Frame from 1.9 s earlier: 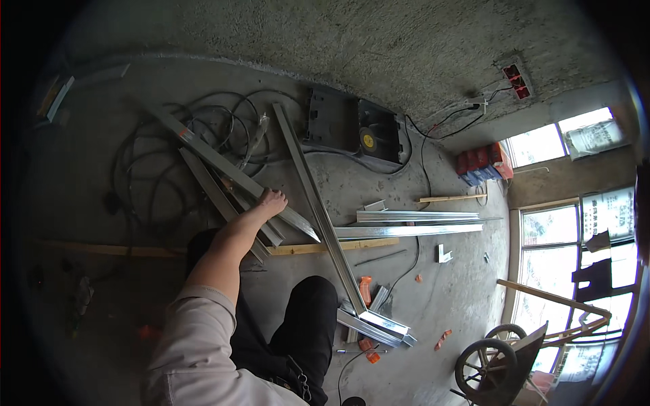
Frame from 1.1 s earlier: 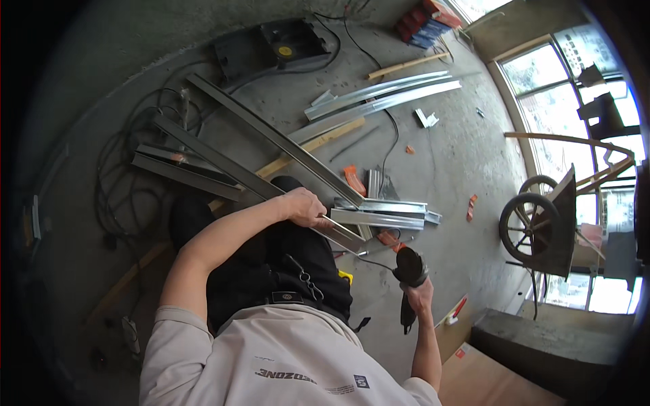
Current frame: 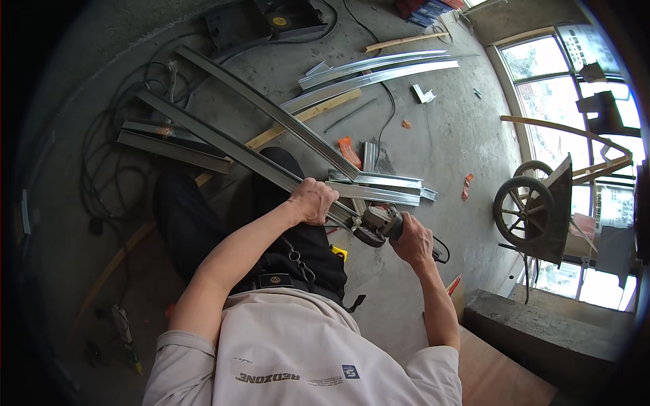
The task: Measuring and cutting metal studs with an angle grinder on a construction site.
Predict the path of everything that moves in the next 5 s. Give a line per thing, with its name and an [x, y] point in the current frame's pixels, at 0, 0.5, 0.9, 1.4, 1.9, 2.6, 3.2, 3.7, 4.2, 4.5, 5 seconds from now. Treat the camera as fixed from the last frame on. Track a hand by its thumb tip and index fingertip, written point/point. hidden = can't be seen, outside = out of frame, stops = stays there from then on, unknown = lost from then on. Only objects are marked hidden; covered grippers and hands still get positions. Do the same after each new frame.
long galvanized metal stud: [245, 156] [245, 156] [243, 156] [244, 156] [247, 152] [244, 156] [243, 154] [243, 156] [210, 154] [212, 112] outside
angle grinder: [394, 226] [393, 223] [392, 221] [391, 218] [404, 232] [387, 228] [381, 223] [385, 225] [382, 257] [378, 264] [380, 255]
left hand: [323, 209]/[325, 202] [323, 211]/[324, 202] [324, 211]/[325, 202] [324, 211]/[324, 202] [325, 207]/[332, 195] [324, 208]/[326, 198] [324, 207]/[326, 197] [320, 210]/[311, 193] [190, 127]/[187, 126] [162, 91]/[161, 99] unknown

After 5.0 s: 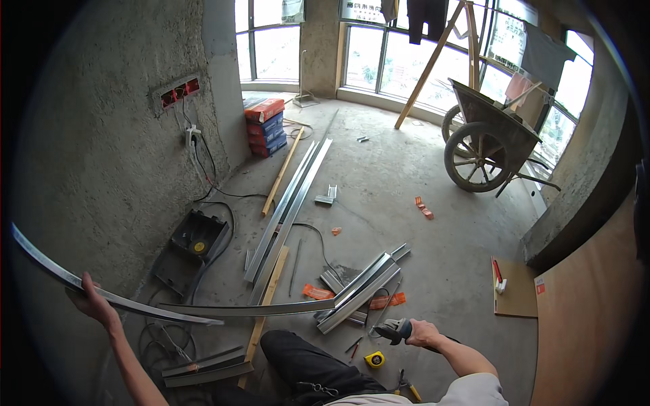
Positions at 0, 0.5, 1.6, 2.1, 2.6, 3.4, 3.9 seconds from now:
long galvanized metal stud: [104, 295] [213, 317] [260, 340] stops
angle grinder: [405, 330] [412, 335] [387, 322] [388, 319] [383, 319] [385, 316] [392, 324]
left hand: [85, 272]/[83, 278] [236, 316]/[231, 309] [325, 348]/[321, 343] [328, 349]/[321, 344] [327, 348]/[321, 344] [326, 347]/[321, 342] [328, 344]/[319, 338]
right hand: [407, 340]/[410, 327] [408, 345]/[412, 331] [393, 329]/[387, 313] [391, 329]/[384, 312] [386, 330]/[380, 312] [391, 324]/[382, 308] [394, 333]/[387, 316]

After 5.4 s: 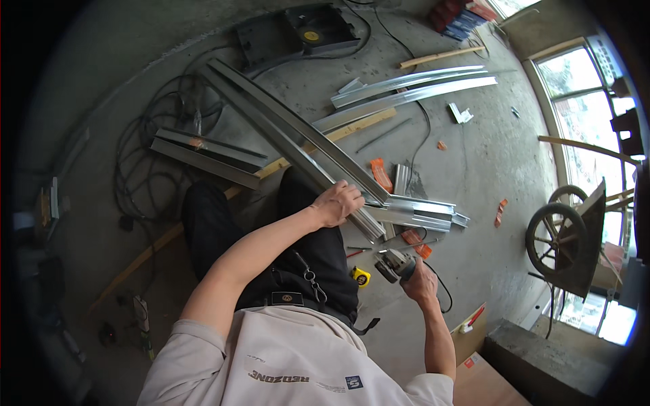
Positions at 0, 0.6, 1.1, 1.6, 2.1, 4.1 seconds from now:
long galvanized metal stud: [292, 152] [285, 134] stops
angle grinder: [407, 269] [396, 292] [408, 267] [408, 276] [404, 285] [397, 296]
left hand: [346, 217]/[352, 205] [308, 197]/[308, 188] [364, 310]/[405, 295] [371, 316]/[404, 305] [351, 295]/[366, 278] [270, 265]/[266, 258]
right hand: [404, 277]/[414, 267] [390, 291]/[393, 288] [412, 258]/[401, 257] [420, 266]/[410, 258] [404, 273]/[404, 271] [357, 247]/[357, 250]

